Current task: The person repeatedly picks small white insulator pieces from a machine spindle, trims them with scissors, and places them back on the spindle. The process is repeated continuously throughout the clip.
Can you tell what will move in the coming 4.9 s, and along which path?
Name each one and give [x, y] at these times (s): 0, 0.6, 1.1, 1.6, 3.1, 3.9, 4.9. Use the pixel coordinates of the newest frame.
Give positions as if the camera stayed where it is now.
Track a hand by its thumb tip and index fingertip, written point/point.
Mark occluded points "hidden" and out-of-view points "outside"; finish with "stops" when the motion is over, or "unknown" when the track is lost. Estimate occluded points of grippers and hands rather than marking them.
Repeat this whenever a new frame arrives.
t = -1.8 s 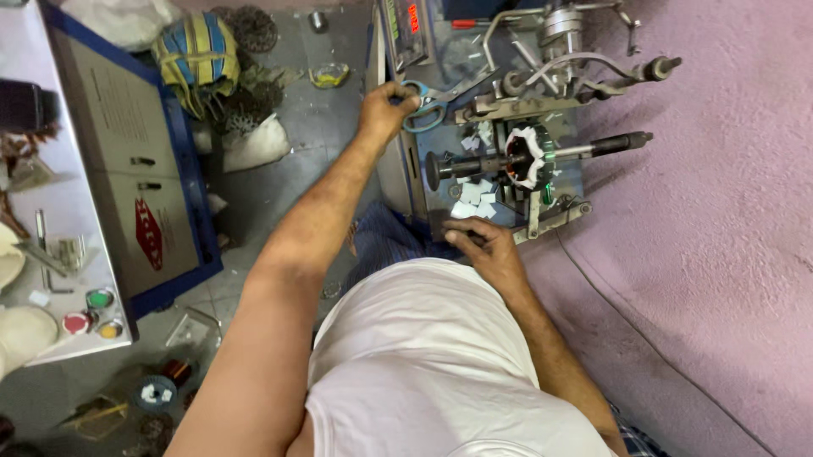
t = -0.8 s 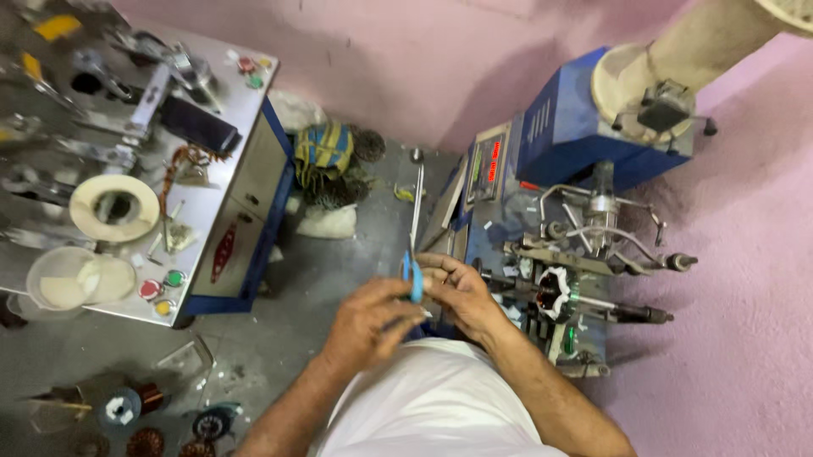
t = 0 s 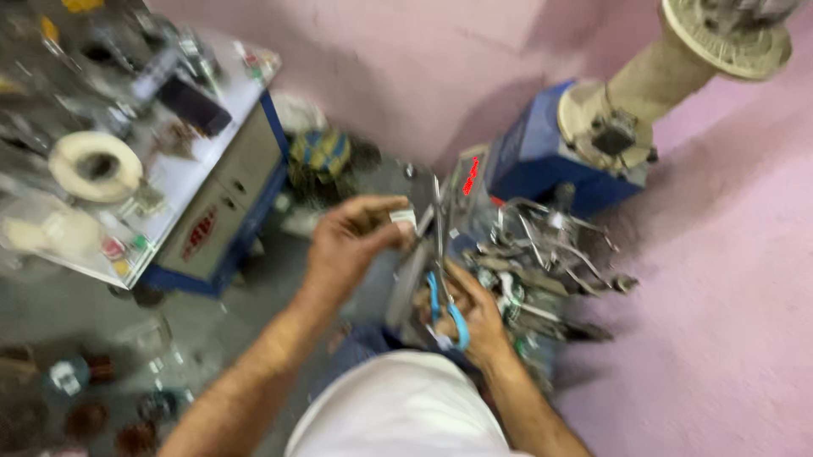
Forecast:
blue-handled scissors: [441, 273] [431, 267] [411, 271] [401, 273] [524, 406] [551, 366] [551, 366]
green stator with white insulation: [508, 294] [508, 294] [508, 294] [508, 294] [508, 294] [508, 294] [490, 293]
small white insulator piece: [403, 218] [420, 219] [405, 226] [390, 229] [463, 297] [503, 341] [518, 318]
left hand: [404, 225]/[403, 202] [415, 220]/[417, 210] [399, 229]/[400, 218] [381, 235]/[388, 215] [457, 298]/[457, 291] [500, 339]/[501, 331] [502, 314]/[503, 293]
right hand: [441, 331]/[441, 257] [424, 328]/[430, 255] [407, 335]/[417, 262] [399, 334]/[409, 262] [504, 439]/[513, 390] [509, 344]/[510, 332] [515, 327]/[527, 317]

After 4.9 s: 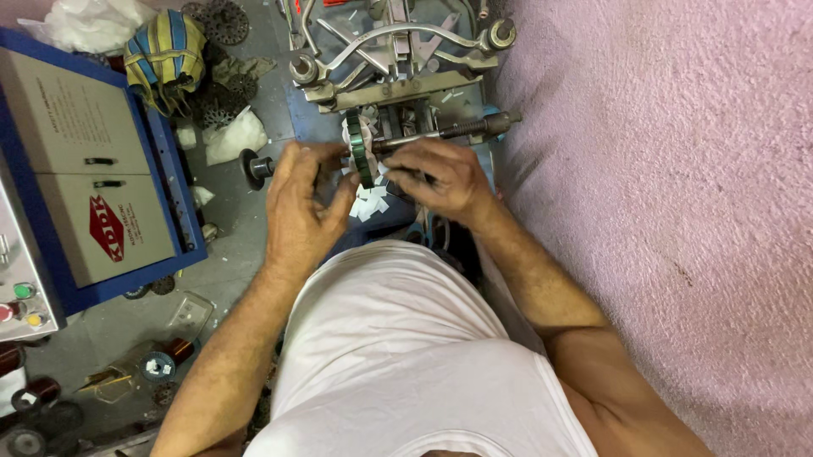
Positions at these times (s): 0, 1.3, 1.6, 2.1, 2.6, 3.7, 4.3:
blue-handled scissors: [431, 228] [431, 228] [431, 228] [431, 228] [431, 228] [424, 203] [435, 209]
small white insulator piece: [382, 169] [351, 149] [355, 149] [347, 149] [351, 150] hidden hidden
left hand: [358, 181]/[342, 155] [349, 178]/[337, 129] [334, 166]/[325, 134] [337, 161]/[332, 146] [343, 168]/[338, 153] [346, 216]/[331, 204] [340, 209]/[335, 206]
right hand: [387, 180]/[391, 161] [359, 155]/[358, 142] [373, 152]/[368, 136] [363, 155]/[362, 142] [368, 154]/[361, 138] [426, 228]/[432, 211] [435, 238]/[449, 205]

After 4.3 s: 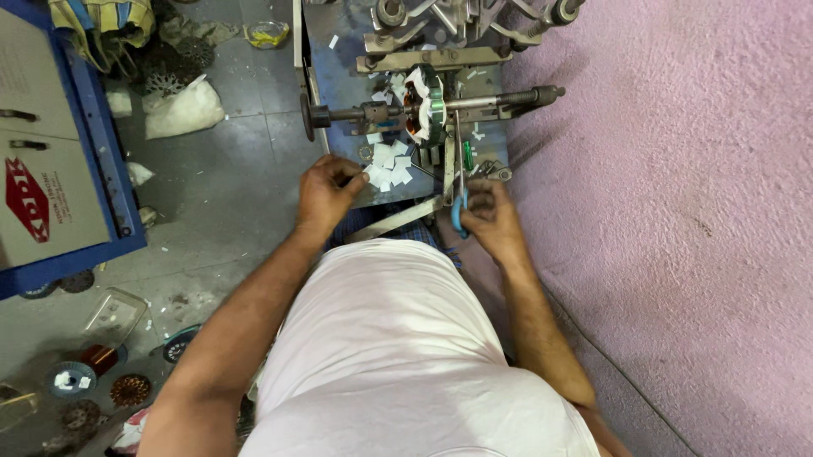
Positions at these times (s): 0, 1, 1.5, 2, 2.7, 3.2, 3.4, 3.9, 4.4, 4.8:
blue-handled scissors: [460, 184] [295, 190] [270, 187] [280, 186] [461, 172] [453, 169] stops
green stator with white insulation: [426, 104] [426, 104] [426, 104] [426, 104] [426, 104] [426, 104] [426, 104] [426, 104] [403, 106] [402, 113]
small white insulator piece: [368, 171] [244, 147] [204, 148] [211, 149] [366, 146] [415, 161] [419, 164] [416, 163] [419, 130] [412, 122]
left hand: [365, 177]/[359, 174] [238, 152]/[235, 141] [205, 151]/[201, 141] [206, 152]/[202, 142] [357, 154]/[357, 145] [407, 162]/[403, 155] [412, 163]/[409, 158] [406, 159]/[404, 159] [416, 146]/[401, 77] [411, 148]/[399, 72]
right hand: [454, 213]/[468, 184] [317, 253]/[297, 179] [296, 248]/[273, 175] [303, 244]/[283, 175] [445, 211]/[469, 159] [439, 170]/[436, 149] [430, 163]/[425, 152] [423, 166]/[424, 153] [427, 138]/[431, 119] [419, 129]/[420, 113]

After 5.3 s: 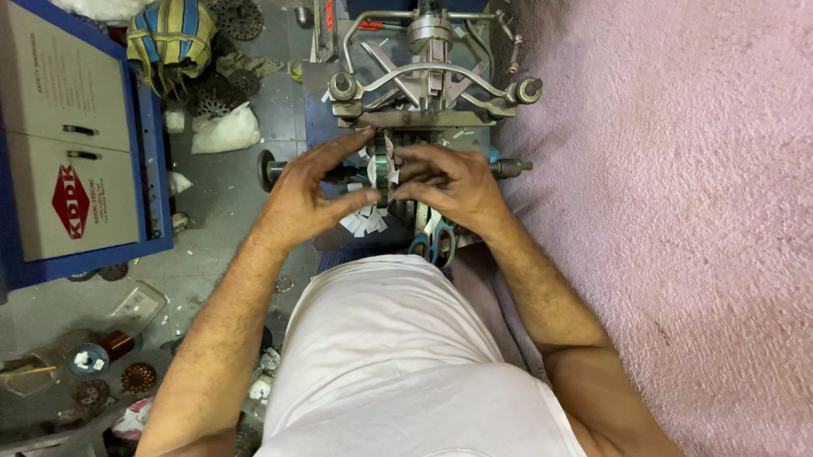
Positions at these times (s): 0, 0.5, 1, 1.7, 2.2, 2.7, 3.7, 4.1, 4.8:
blue-handled scissors: [434, 226] [434, 226] [434, 226] [434, 226] [434, 226] [434, 226] [436, 235] [425, 255] [240, 317]
green stator with white insulation: [382, 169] [380, 172] [381, 172] [390, 160] [404, 163] [388, 173] stops
small white insulator piece: hidden hidden hidden hidden hidden [367, 224] [353, 247] [327, 242] [262, 235]
left hand: [376, 198]/[367, 139] [363, 178]/[362, 167] [364, 191]/[356, 174] [382, 197]/[371, 175] [397, 191]/[389, 139] [341, 231]/[344, 214] [352, 249]/[349, 244] [322, 246]/[325, 232] [257, 241]/[258, 224]
right hand: [401, 189]/[398, 156] [390, 187]/[389, 174] [395, 197]/[391, 179] [399, 191]/[396, 171] [363, 231]/[365, 214] [366, 231]/[374, 217] [432, 259]/[451, 236] [438, 269]/[451, 236] [317, 330]/[318, 252]

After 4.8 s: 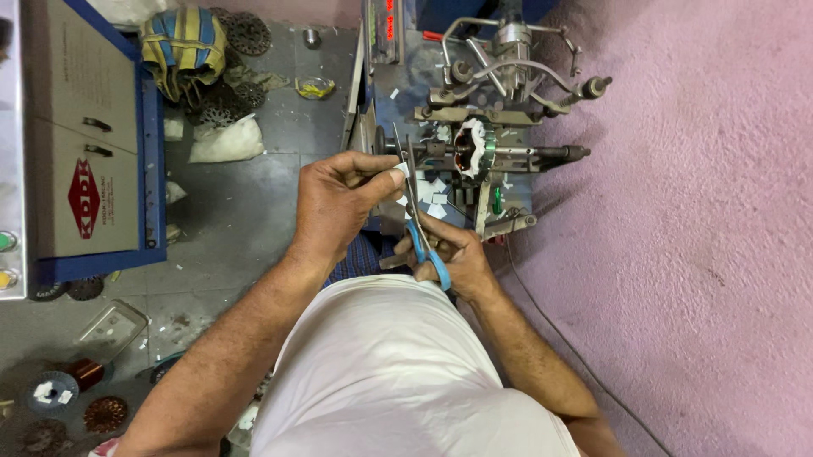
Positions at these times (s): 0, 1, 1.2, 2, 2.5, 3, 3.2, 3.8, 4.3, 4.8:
blue-handled scissors: [415, 218] [379, 210] [377, 209] [503, 227] [487, 215] stops
small white insulator piece: [401, 170] [356, 162] [351, 161] [429, 170] [487, 196] [486, 200] [493, 189] [480, 156] [482, 143] [472, 140]
left hand: [398, 174]/[397, 162] [353, 167]/[352, 156] [349, 166]/[348, 156] [422, 172]/[422, 166] [479, 196]/[479, 189] [477, 197]/[477, 195] [482, 184]/[481, 183] [478, 181]/[476, 121] [481, 170]/[472, 112] [466, 140]/[464, 117]
right hand: [418, 278]/[414, 211] [381, 270]/[381, 201] [379, 267]/[378, 202] [485, 261]/[507, 217] [501, 216]/[502, 198] [494, 208]/[494, 188] [500, 198]/[501, 176] [486, 161]/[489, 149] [488, 153]/[488, 131] [483, 148]/[482, 136]

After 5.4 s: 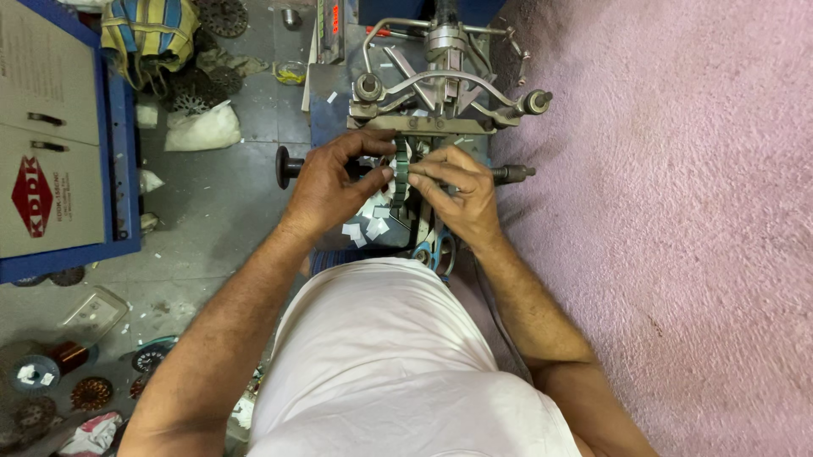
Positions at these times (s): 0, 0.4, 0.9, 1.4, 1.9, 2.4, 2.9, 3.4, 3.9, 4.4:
blue-handled scissors: [434, 232] [434, 232] [434, 232] [444, 230] [447, 225] [463, 276] [320, 268] [269, 261] [256, 257] [248, 255]
small white insulator piece: hidden hidden hidden [348, 231] [328, 230] [302, 243] [260, 235] [205, 224] [187, 220] [183, 221]
left hand: [391, 175]/[389, 152] [401, 195]/[388, 172] [419, 209]/[406, 181] [343, 236]/[332, 225] [328, 230]/[319, 221] [294, 253]/[293, 238] [252, 243]/[250, 226] [196, 229]/[198, 214] [179, 227]/[180, 212] [175, 227]/[174, 214]
right hand: [411, 178]/[412, 167] [416, 191]/[415, 171] [428, 199]/[427, 183] [439, 256]/[450, 241] [438, 272]/[464, 235] [461, 332]/[462, 282] [317, 346]/[320, 261] [264, 330]/[266, 245] [249, 329]/[248, 243] [244, 329]/[242, 244]

